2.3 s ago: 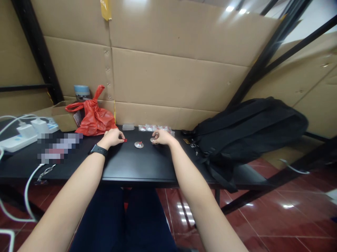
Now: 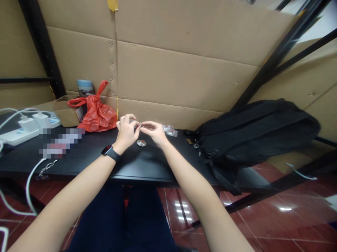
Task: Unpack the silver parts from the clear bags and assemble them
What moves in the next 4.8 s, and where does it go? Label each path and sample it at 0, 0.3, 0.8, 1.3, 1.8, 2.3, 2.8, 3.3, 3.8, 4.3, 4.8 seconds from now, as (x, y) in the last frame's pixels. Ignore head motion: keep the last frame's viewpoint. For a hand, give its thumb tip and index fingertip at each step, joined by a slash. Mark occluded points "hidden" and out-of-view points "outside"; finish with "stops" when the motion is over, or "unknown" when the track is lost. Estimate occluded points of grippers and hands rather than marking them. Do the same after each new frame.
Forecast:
round silver disc: (141, 143) (141, 143) (141, 143) (141, 143) (141, 143) (140, 143) (141, 133) (139, 131) (149, 130) (154, 127) (154, 130)
round silver disc: (143, 126) (143, 127) (143, 126) (142, 126) (140, 129) (136, 135) (138, 132) (138, 131) (149, 130) (154, 127) (154, 130)
small clear plastic bag: (131, 123) (131, 123) (131, 123) (131, 123) (131, 123) (131, 123) (131, 123) (131, 123) (131, 123) (134, 117) (144, 135)
left hand: (162, 128)/(162, 128) (164, 128)/(165, 128) (163, 128)/(165, 128) (163, 127)/(163, 127) (166, 131)/(165, 130) (157, 134)/(158, 135) (161, 133)/(160, 134) (161, 133)/(160, 133) (155, 130)/(154, 131) (152, 125)/(155, 122) (165, 144)/(166, 144)
right hand: (163, 130)/(165, 126) (167, 126)/(167, 127) (168, 128)/(167, 125) (168, 127)/(167, 127) (166, 129)/(167, 132) (165, 144)/(165, 144) (163, 132)/(165, 134) (162, 133)/(161, 128) (169, 137)/(168, 130) (173, 135)/(171, 128) (173, 139)/(172, 131)

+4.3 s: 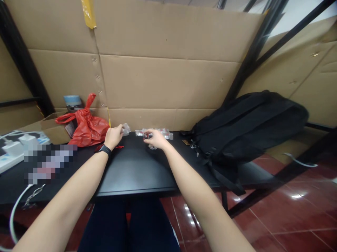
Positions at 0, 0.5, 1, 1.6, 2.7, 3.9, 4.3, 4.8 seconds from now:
round silver disc: (147, 137) (148, 140) (146, 147) (143, 150) hidden hidden hidden hidden
round silver disc: (147, 137) (148, 140) (146, 146) (144, 150) hidden hidden hidden hidden
small clear plastic bag: (125, 129) (137, 147) (136, 147) (136, 150) (138, 151) (135, 147) stops
left hand: (146, 134)/(149, 131) (161, 153)/(162, 152) (159, 160)/(165, 154) (158, 165)/(165, 158) (160, 166)/(165, 158) (161, 159)/(161, 147) (155, 146)/(153, 150) (156, 146)/(158, 147)
right hand: (168, 141)/(166, 135) (169, 146)/(167, 138) (167, 155)/(165, 146) (167, 157)/(163, 149) (161, 148)/(162, 142) (166, 148)/(163, 147) (165, 144)/(166, 148) (162, 145)/(159, 143)

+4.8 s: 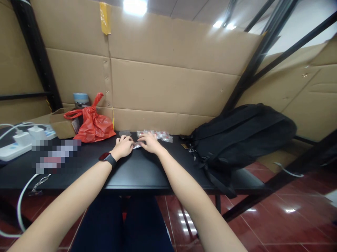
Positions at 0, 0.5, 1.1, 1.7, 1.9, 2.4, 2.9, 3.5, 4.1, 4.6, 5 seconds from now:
small clear plastic bag: (136, 145) (136, 142) (153, 138) hidden hidden hidden hidden hidden hidden hidden hidden
round silver disc: hidden hidden (152, 150) (152, 147) (152, 145) (138, 136) (137, 135) (137, 134) (136, 135) (138, 147) (139, 150)
small red piece: hidden hidden (122, 148) (124, 145) (129, 143) (135, 137) (136, 135) (137, 135) hidden hidden hidden
left hand: (157, 145)/(159, 147) (155, 144)/(154, 145) (142, 144)/(148, 143) (147, 145)/(147, 145) (151, 143)/(150, 144) (159, 138)/(160, 138) (158, 135)/(159, 135) (159, 135)/(160, 135) (160, 136)/(159, 136) (161, 146)/(161, 144) (143, 148)/(145, 145)
right hand: (163, 145)/(160, 143) (162, 145)/(161, 139) (176, 139)/(175, 134) (174, 149)/(174, 144) (174, 149)/(173, 143) (160, 141)/(161, 134) (158, 138)/(162, 133) (160, 137)/(164, 133) (161, 136)/(164, 134) (163, 142)/(163, 137) (170, 149)/(169, 143)

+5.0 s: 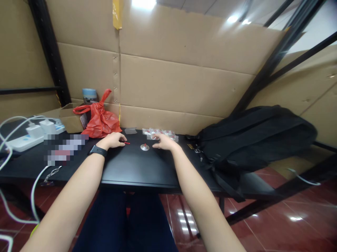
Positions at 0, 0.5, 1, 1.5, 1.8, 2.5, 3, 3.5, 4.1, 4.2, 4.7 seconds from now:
round silver disc: (145, 147) (145, 147) (145, 147) (145, 147) (145, 147) (145, 147) (145, 147) (145, 147) (144, 147) (143, 146) (142, 136)
round silver disc: hidden (158, 146) (157, 146) (148, 137) (143, 133) (143, 131) (144, 130) (143, 137) (137, 141) (136, 138) (141, 136)
small red piece: (127, 143) (130, 141) (132, 140) (137, 136) (140, 133) (141, 131) hidden hidden hidden hidden hidden
left hand: (148, 145)/(150, 142) (153, 142)/(152, 142) (155, 143)/(155, 141) (160, 137)/(160, 137) (163, 135)/(163, 135) (162, 133)/(163, 133) (164, 134)/(164, 134) (166, 141)/(166, 141) (160, 139)/(160, 141) (159, 138)/(159, 140) (163, 137)/(162, 137)
right hand: (175, 147)/(174, 140) (179, 150)/(178, 144) (182, 152)/(178, 147) (169, 144)/(168, 136) (163, 140)/(165, 130) (163, 137)/(168, 128) (166, 134)/(169, 129) (166, 135)/(169, 130) (168, 147)/(167, 146) (169, 147)/(168, 147) (164, 136)/(167, 138)

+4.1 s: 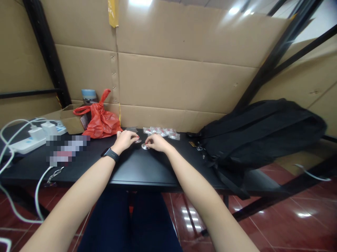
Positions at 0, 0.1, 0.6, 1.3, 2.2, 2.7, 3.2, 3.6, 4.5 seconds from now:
round silver disc: (145, 146) (144, 146) (143, 136) (150, 134) (154, 138) (149, 142) hidden hidden hidden
round silver disc: (138, 141) (137, 138) (142, 136) (150, 134) (154, 138) (149, 142) hidden hidden hidden
small clear plastic bag: (132, 130) (132, 130) (132, 130) (132, 130) (143, 138) stops
left hand: (161, 138)/(161, 140) (160, 138)/(160, 139) (163, 136)/(163, 137) (156, 139)/(155, 134) (167, 155)/(170, 148) (168, 157)/(170, 151) (167, 157)/(171, 151) (163, 149)/(166, 143) (161, 142)/(160, 144)
right hand: (169, 146)/(169, 145) (170, 146)/(169, 146) (165, 136)/(168, 137) (169, 139)/(169, 133) (173, 145)/(174, 141) (173, 147)/(172, 145) (170, 141)/(168, 138) (171, 144)/(171, 145) (173, 141)/(175, 144)

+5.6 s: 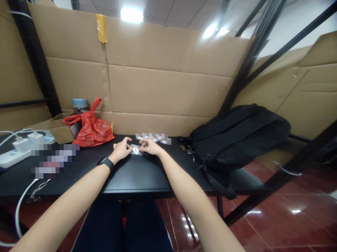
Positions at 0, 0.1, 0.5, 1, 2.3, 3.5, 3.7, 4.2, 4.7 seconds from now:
small clear plastic bag: (136, 150) (137, 150) (156, 146) (160, 146) hidden hidden hidden hidden hidden
left hand: (155, 149)/(155, 143) (157, 150)/(157, 146) (160, 152)/(161, 149) (152, 152)/(151, 147) (146, 162)/(146, 154) (148, 159)/(147, 152) (149, 156)/(149, 149) (148, 140)/(150, 139) (155, 150)/(156, 143)
right hand: (162, 151)/(162, 144) (162, 153)/(162, 147) (179, 150)/(179, 145) (182, 146)/(182, 143) (184, 158)/(179, 155) (179, 151)/(175, 149) (171, 146)/(169, 144) (167, 145)/(164, 140) (158, 137)/(160, 140)

